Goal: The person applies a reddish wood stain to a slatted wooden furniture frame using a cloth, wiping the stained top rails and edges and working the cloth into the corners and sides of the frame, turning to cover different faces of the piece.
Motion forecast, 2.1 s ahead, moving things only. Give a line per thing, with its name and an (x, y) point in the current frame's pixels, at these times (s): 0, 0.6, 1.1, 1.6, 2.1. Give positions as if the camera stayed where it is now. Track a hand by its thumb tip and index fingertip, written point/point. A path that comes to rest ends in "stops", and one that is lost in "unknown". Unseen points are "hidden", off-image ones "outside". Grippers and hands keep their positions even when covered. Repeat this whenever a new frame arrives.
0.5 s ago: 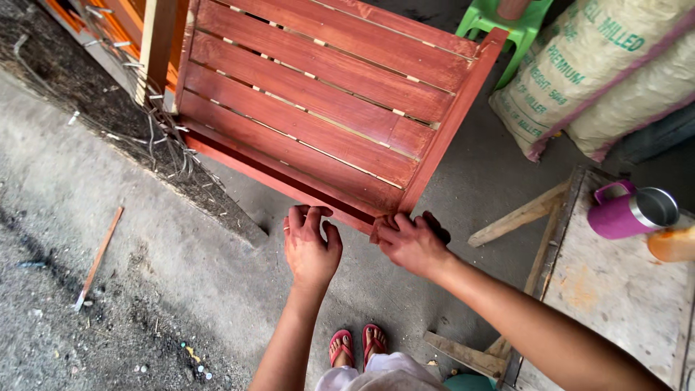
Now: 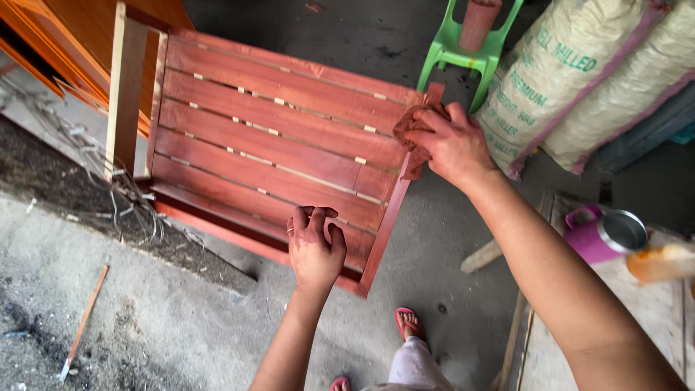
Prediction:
red-stained cloth rag: (416, 133) (455, 48) (349, 89) (223, 87) (267, 106)
left hand: (330, 227)/(332, 215) (359, 109)/(355, 97) (299, 117)/(292, 108) (260, 131)/(247, 127) (255, 131)/(241, 131)
right hand: (434, 156)/(409, 138) (467, 51)/(453, 17) (349, 91)/(333, 91) (215, 73)/(208, 73) (276, 95)/(265, 92)

